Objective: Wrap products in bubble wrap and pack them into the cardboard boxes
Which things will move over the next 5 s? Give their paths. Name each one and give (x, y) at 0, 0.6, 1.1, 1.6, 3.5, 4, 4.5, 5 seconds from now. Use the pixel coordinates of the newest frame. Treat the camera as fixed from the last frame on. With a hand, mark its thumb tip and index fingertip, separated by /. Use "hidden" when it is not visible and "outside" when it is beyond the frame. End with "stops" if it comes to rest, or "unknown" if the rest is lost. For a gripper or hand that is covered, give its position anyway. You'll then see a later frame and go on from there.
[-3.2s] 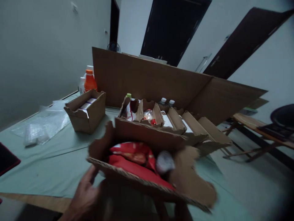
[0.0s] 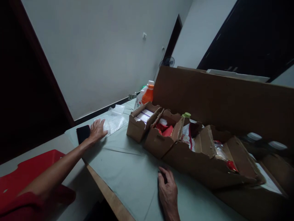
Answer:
cardboard box with white and purple cartons: (142, 123) (142, 123) (142, 123) (142, 123) (157, 163) (164, 163) (171, 166) (173, 173)
long bubble wrap strip: (106, 128) (117, 143) (152, 216) outside hidden (154, 201) (157, 194) outside
left hand: (106, 131)/(106, 122) (118, 144)/(119, 150) (153, 218)/(148, 217) (147, 190)/(148, 181) (210, 185)/(206, 189) (141, 153)/(132, 134) (144, 158)/(139, 142) outside/(175, 220)
right hand: (160, 173)/(157, 168) (149, 174)/(152, 163) (179, 204)/(175, 200) outside unknown

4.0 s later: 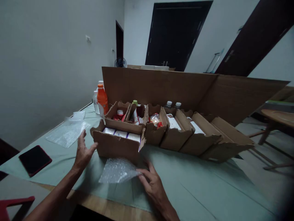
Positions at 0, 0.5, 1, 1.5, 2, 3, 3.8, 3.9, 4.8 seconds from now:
long bubble wrap strip: (119, 171) (120, 165) (141, 187) (143, 189) (140, 191) (126, 201) outside outside (131, 125)
left hand: (97, 140)/(87, 129) (101, 144)/(96, 134) (126, 183)/(132, 174) (120, 188)/(126, 176) (129, 180)/(138, 172) (103, 213)/(113, 191) (115, 182)/(122, 172) (132, 179)/(141, 171) (106, 115)/(105, 117)
right hand: (141, 175)/(135, 172) (141, 163)/(137, 162) (153, 188)/(149, 178) (175, 204)/(169, 195) (159, 190)/(155, 189) outside/(141, 205) outside/(154, 210) outside/(159, 216) (155, 124)/(154, 121)

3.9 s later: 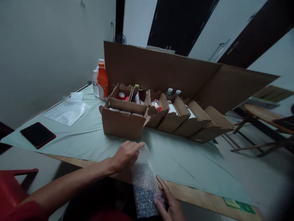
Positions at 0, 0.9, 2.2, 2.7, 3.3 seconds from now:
cardboard box with white and purple cartons: (124, 119) (124, 119) (124, 119) (126, 119) (163, 108)
long bubble wrap strip: (145, 185) (139, 105) (127, 108) (127, 112) (162, 101)
left hand: (136, 151)/(144, 145) (117, 93)/(114, 95) (117, 109)/(118, 105) (111, 113)/(110, 107) (127, 110)/(121, 93)
right hand: (156, 196)/(155, 176) (163, 104)/(161, 102) (133, 117)/(140, 118) (138, 122)/(142, 116) (176, 116)/(176, 114)

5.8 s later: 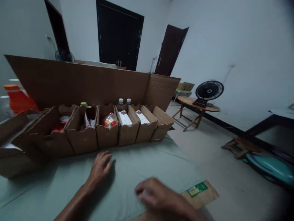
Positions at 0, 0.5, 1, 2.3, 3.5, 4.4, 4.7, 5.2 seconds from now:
cardboard box with a white carton: (127, 125) (127, 125) (127, 125) (127, 125) (125, 123) (117, 134) (129, 133) (118, 123)
crumpled bunch of bubble wrap: hidden hidden (161, 124) (111, 174) (116, 182) (106, 188) (108, 182) (111, 177)
left hand: (109, 161)/(112, 156) (113, 163)/(115, 161) (113, 162)/(115, 158) (107, 179)/(111, 171) (111, 190)/(116, 179) unknown

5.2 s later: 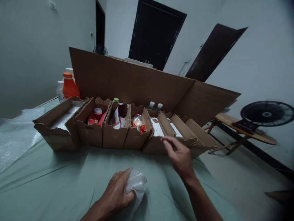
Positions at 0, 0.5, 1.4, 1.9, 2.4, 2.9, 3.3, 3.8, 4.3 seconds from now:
crumpled bunch of bubble wrap: (135, 187) (139, 188) (111, 177) (112, 173) (103, 179) (108, 173) (101, 182) (56, 185) (43, 145)
small bubble wrap piece: (98, 110) (98, 110) (98, 110) (98, 110) (98, 110) (97, 106) (97, 136) hidden hidden
left hand: (130, 193)/(134, 171) (131, 190)/(135, 176) (95, 186)/(103, 157) (94, 182)/(97, 168) (80, 189)/(85, 177) (87, 179)/(91, 158) (81, 186)/(81, 169) (10, 194)/(19, 173) (20, 158)/(30, 131)
right hand: (163, 140)/(159, 138) (128, 123)/(131, 123) (117, 111)/(119, 112) (126, 110)/(129, 111) (99, 111)/(98, 114) (93, 103)/(96, 101) (100, 135)/(103, 138) (64, 166)/(60, 155) (59, 122)/(55, 121)

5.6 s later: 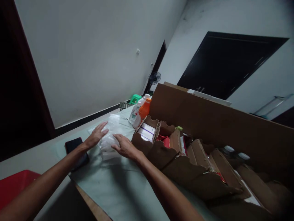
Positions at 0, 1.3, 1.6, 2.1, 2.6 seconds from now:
left hand: (107, 129)/(107, 120) (149, 211)/(154, 203) outside outside outside
right hand: (112, 146)/(111, 135) outside outside outside outside

